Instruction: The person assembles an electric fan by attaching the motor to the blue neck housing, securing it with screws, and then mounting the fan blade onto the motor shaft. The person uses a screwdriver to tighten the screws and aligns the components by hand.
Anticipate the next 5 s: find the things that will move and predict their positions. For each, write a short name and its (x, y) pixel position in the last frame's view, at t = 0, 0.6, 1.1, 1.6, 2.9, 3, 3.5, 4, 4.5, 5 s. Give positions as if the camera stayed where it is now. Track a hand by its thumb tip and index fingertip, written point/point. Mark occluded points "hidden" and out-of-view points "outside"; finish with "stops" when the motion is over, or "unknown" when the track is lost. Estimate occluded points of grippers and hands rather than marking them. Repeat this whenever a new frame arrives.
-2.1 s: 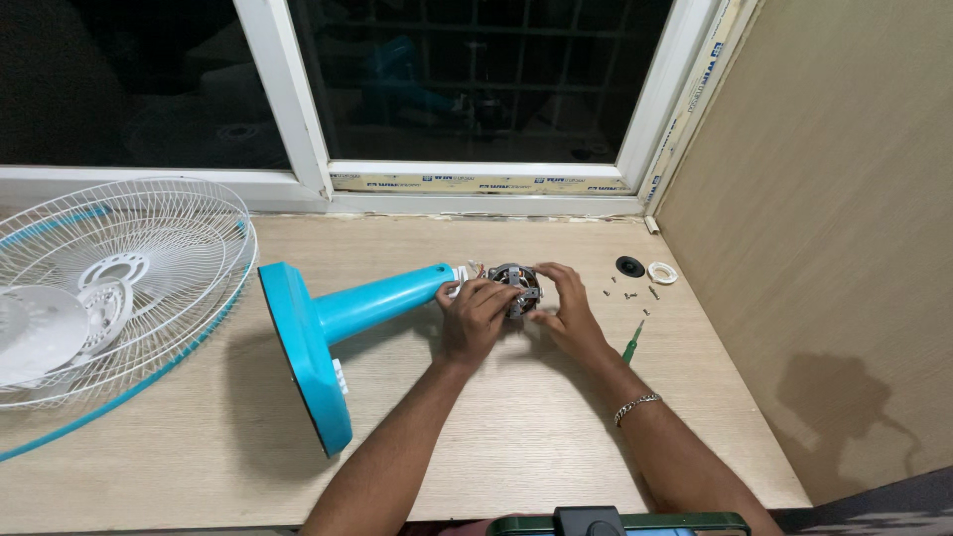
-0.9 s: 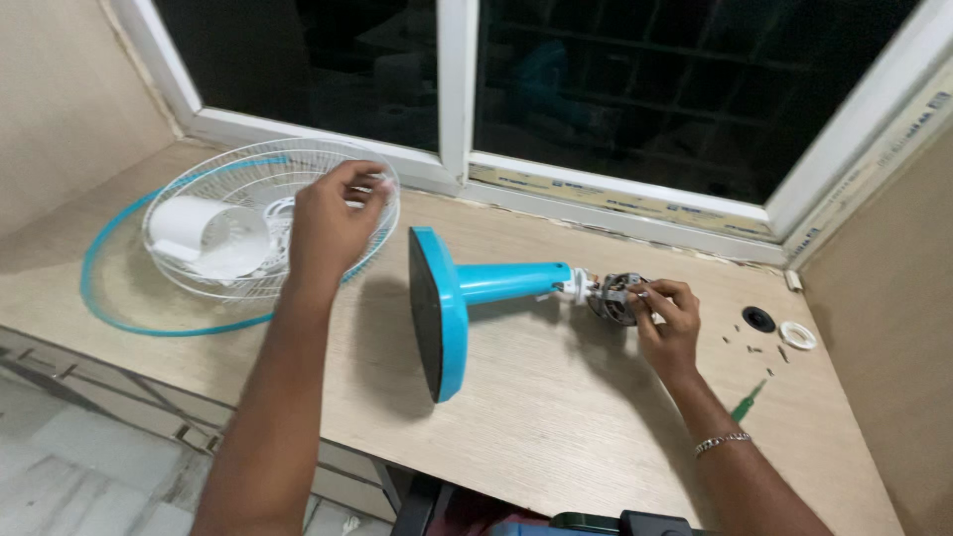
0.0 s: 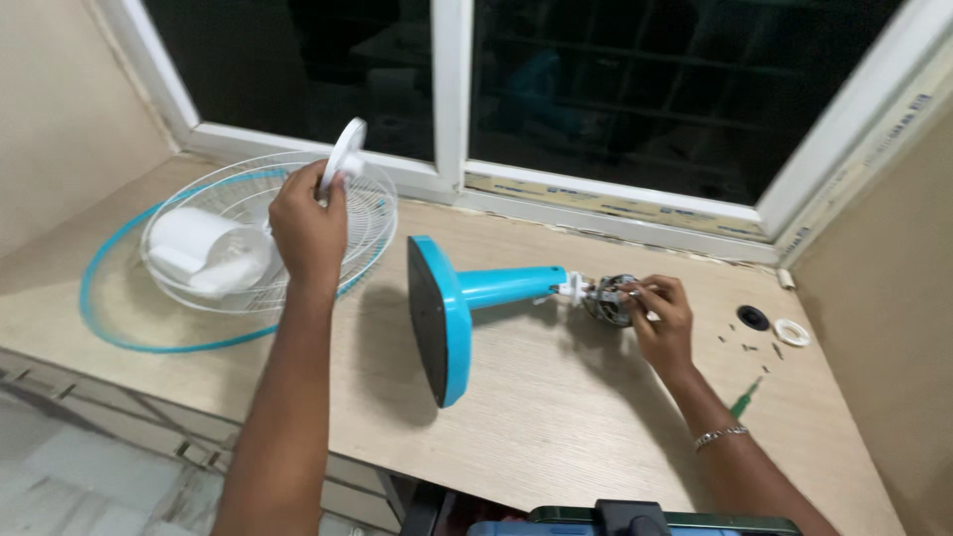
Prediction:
round white slotted motor cover: (343, 158) (664, 293) (636, 292) (627, 301) (629, 311) (629, 309) (637, 305) (621, 311) (628, 309) (633, 306)
left hand: (340, 177)/(333, 166) (627, 292)/(628, 278) (609, 287)/(601, 262) (608, 276)/(623, 260) (594, 296)/(600, 279) (595, 296)/(602, 281) (593, 297)/(600, 287) (595, 306)/(597, 257) (533, 278)/(548, 258) (645, 355)/(638, 279)
right hand: (626, 299)/(624, 288) (633, 304)/(635, 287) (638, 298)/(671, 276) (627, 317)/(663, 295) (650, 324)/(657, 296) (684, 304)/(679, 283) (639, 321)/(650, 294) (631, 316)/(633, 304) (641, 306)/(644, 294) (639, 306)/(640, 291)

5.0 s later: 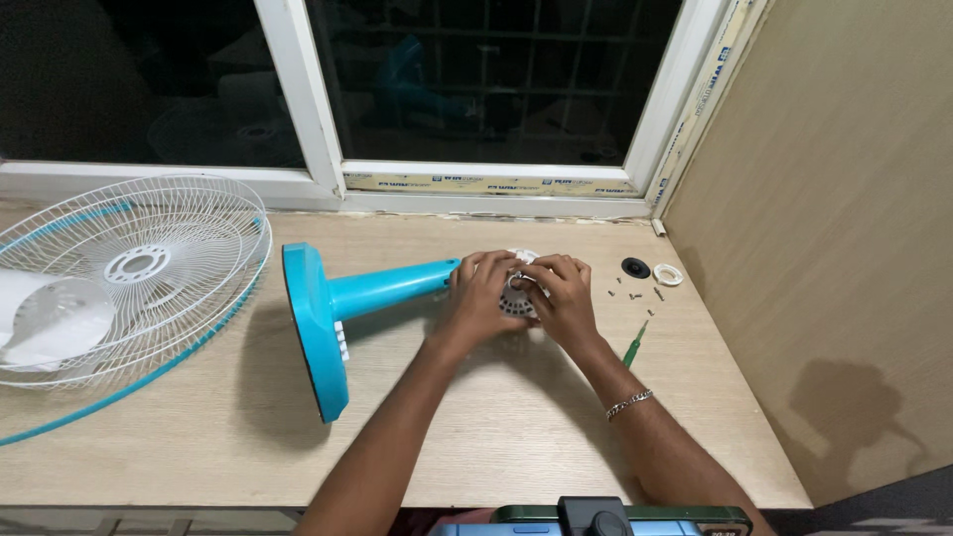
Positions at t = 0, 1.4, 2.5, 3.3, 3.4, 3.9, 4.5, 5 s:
left hand: (537, 333)/(518, 261) (526, 291)/(525, 282) (531, 295)/(523, 289) stops
right hand: (524, 286)/(522, 272) (532, 308)/(555, 256) (515, 338)/(549, 256) (521, 340)/(548, 255) (520, 339)/(549, 254) (521, 339)/(550, 253) (527, 341)/(558, 252) (573, 289)/(578, 250)

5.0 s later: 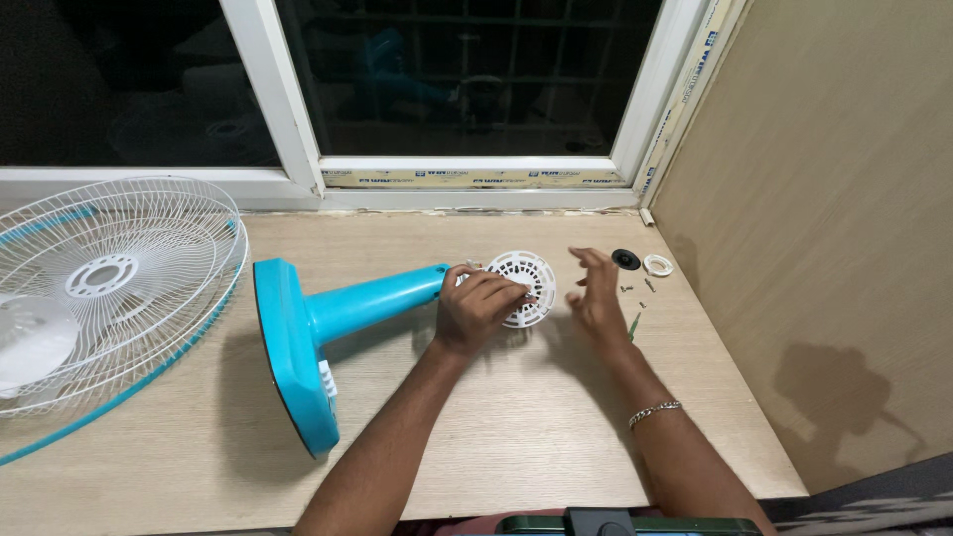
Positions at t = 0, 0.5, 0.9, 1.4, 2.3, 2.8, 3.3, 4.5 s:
small metal screw: (604, 287) (604, 287) (604, 287) (600, 287) hidden hidden hidden (566, 279)
right hand: (568, 289)/(571, 248) (594, 265)/(598, 260) (634, 261)/(637, 255) (601, 288)/(604, 286) (597, 288)/(591, 287) (599, 288)/(601, 287) (600, 288)/(609, 291) (570, 279)/(564, 279)

